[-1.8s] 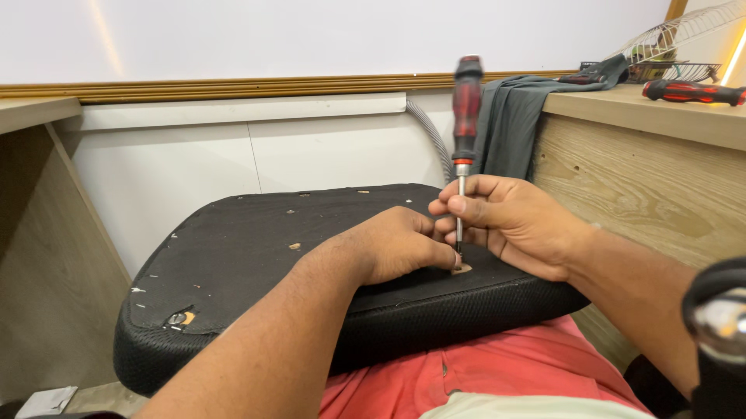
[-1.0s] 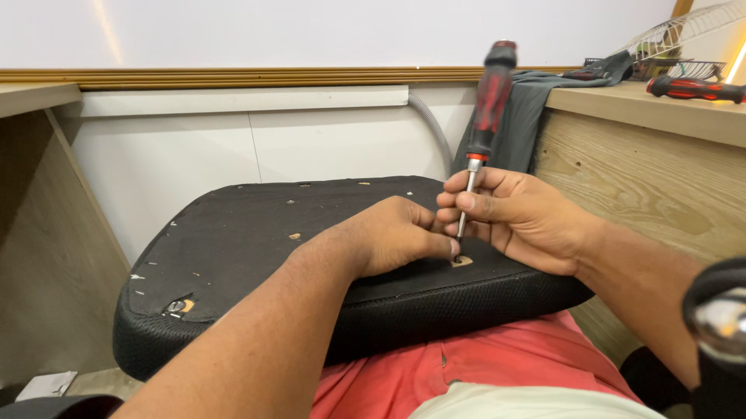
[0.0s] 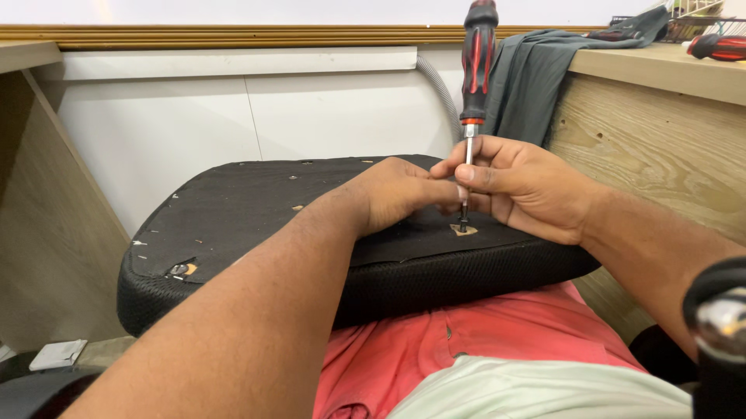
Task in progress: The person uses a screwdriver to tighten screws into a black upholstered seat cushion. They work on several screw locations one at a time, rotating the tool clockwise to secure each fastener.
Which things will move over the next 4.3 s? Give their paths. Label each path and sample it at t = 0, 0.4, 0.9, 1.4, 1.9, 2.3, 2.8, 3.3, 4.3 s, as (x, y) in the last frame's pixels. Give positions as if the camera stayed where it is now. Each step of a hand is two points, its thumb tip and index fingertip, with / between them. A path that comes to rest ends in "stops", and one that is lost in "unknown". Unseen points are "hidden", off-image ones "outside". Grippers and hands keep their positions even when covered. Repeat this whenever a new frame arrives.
red and black screwdriver: (473, 105) (471, 101) (479, 105) (468, 101) (460, 110) (460, 102) (472, 117) (483, 106) (494, 110)
left hand: (469, 196)/(459, 212) (423, 168)/(431, 183) (417, 190)/(418, 198) (420, 194)/(419, 196) (422, 194)/(421, 193) (422, 193)/(420, 194) (419, 194)/(421, 194) (424, 194)/(420, 195) (426, 194)/(419, 197)
right hand: (461, 169)/(446, 167) (465, 171)/(449, 164) (474, 160)/(442, 153) (462, 162)/(453, 160) (463, 168)/(453, 156) (464, 168)/(454, 163) (470, 166)/(451, 163) (463, 170)/(449, 168) (472, 160)/(459, 154)

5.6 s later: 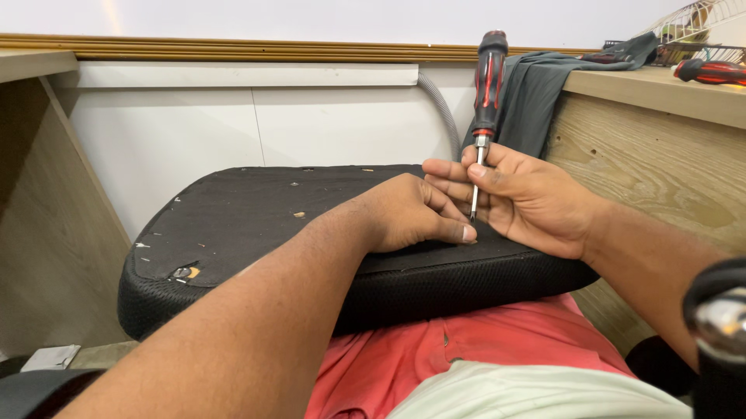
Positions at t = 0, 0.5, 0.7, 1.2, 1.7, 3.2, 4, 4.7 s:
red and black screwdriver: (485, 121) (476, 121) (484, 122) (470, 122) (463, 125) (467, 124) (475, 127) (463, 128)
left hand: (471, 242)/(461, 236) (471, 241)/(456, 240) (470, 241)/(455, 243) (453, 228)/(453, 224) (436, 215)/(437, 215) (440, 207)/(438, 214) stops
right hand: (476, 164)/(470, 167) (482, 163)/(444, 159) (480, 159)/(453, 147) (466, 172)/(453, 159) (465, 190)/(446, 180) (456, 188)/(450, 186) (466, 185)/(455, 175) (471, 192)/(455, 182)

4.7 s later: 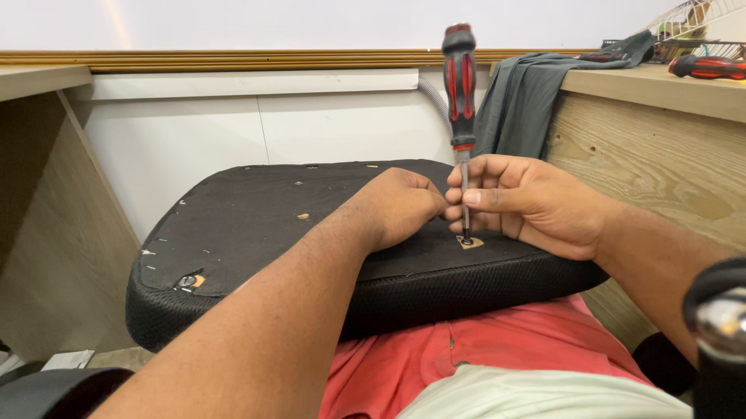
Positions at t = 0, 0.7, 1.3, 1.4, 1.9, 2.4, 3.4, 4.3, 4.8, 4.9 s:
red and black screwdriver: (463, 128) (476, 130) (474, 134) (473, 133) (481, 130) (479, 130) (501, 133) (471, 130) (462, 132) (472, 131)
left hand: (439, 204)/(442, 216) (433, 208)/(439, 216) (439, 207)/(445, 217) (440, 210)/(445, 219) (441, 211)/(447, 219) (442, 213)/(444, 220) (403, 189)/(405, 189) (407, 199)/(407, 199) stops
right hand: (472, 192)/(456, 182) (475, 185)/(455, 181) (475, 184)/(459, 187) (462, 183)/(463, 184) (463, 187)/(462, 182) (468, 193)/(464, 185) (478, 211)/(484, 202) (487, 199)/(473, 196) (484, 202)/(461, 197) (483, 200)/(461, 192)

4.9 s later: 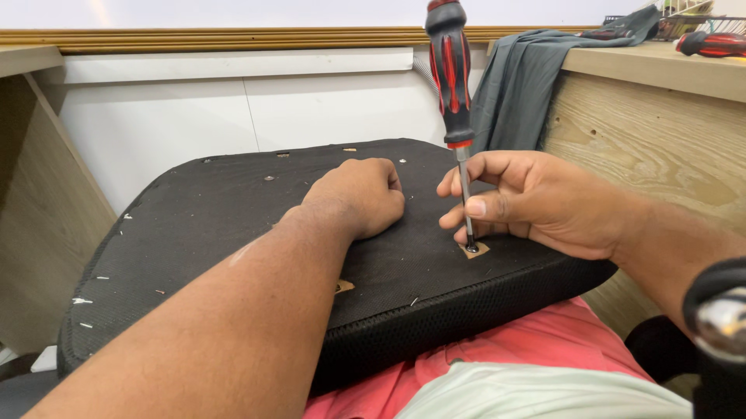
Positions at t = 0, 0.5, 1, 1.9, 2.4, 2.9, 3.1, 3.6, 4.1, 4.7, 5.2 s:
red and black screwdriver: (457, 123) (462, 121) (474, 122) (475, 123) (480, 123) (503, 99) (523, 88) (470, 91) (431, 104) (369, 80) (356, 103)
black upholstered seat cushion: (332, 249) (331, 249) (331, 250) (329, 250) (328, 250) (327, 251) (331, 253) (347, 253) (373, 245) (385, 247) (385, 247)
left hand: (388, 200)/(391, 199) (387, 201)/(390, 204) (388, 202)/(391, 202) (386, 202)/(389, 202) (383, 203)/(388, 202) (392, 205)/(397, 194) (391, 207)/(404, 185) (402, 189)/(396, 173) (336, 193)/(322, 193) (315, 206)/(319, 191) (317, 207)/(308, 184)
right hand: (470, 202)/(447, 192) (465, 210)/(439, 187) (477, 202)/(454, 192) (460, 206)/(451, 195) (462, 196)/(449, 190) (483, 148)/(474, 153) (489, 114)/(479, 118) (448, 127)/(441, 132) (413, 151)/(410, 153) (343, 126)/(334, 134) (331, 156)/(326, 161)

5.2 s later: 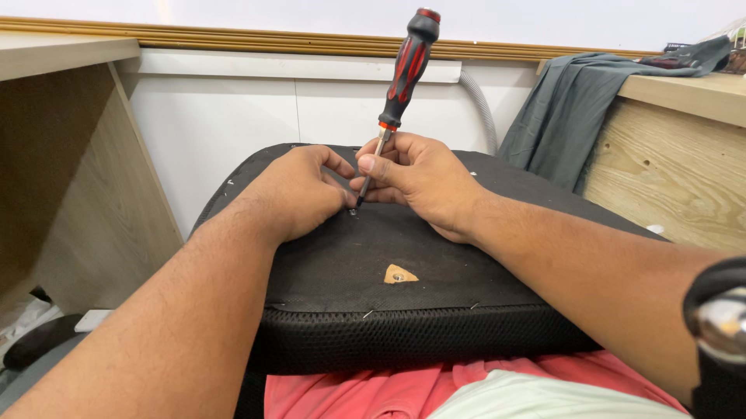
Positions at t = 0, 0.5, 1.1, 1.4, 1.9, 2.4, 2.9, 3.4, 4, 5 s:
red and black screwdriver: (395, 107) (387, 105) (374, 110) (360, 109) (336, 105) (373, 104) (361, 107) (343, 107) (369, 109) (364, 108)
left hand: (347, 204)/(342, 182) (363, 206)/(346, 187) (362, 213)/(345, 202) (365, 216)/(342, 214) (359, 208)/(325, 180) (342, 206)/(323, 189) (355, 208)/(328, 188) (350, 210)/(329, 191) stops
right hand: (365, 156)/(361, 161) (360, 161)/(357, 165) (357, 154)/(350, 166) (343, 159)/(343, 165) (339, 165)/(336, 163) (350, 163)/(343, 164) (349, 166)/(334, 162) (344, 175)/(341, 172) (350, 165)/(339, 155) (347, 173)/(349, 174)

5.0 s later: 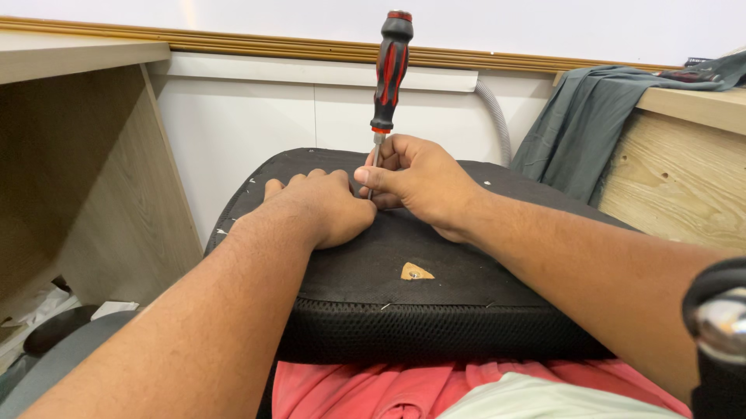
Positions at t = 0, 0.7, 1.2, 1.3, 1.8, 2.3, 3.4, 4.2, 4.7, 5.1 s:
red and black screwdriver: (384, 109) (378, 108) (384, 108) (385, 107) (380, 108) (385, 109) (409, 117) (379, 115) (386, 118) (416, 112)
right hand: (365, 172)/(366, 174) (367, 171)/(362, 169) (371, 161)/(359, 167) (374, 161)/(357, 162) (369, 167)/(363, 168) (373, 161)/(354, 154) (371, 158)/(356, 160) (360, 182)/(350, 187) (372, 170)/(355, 175) (396, 156)/(391, 163)

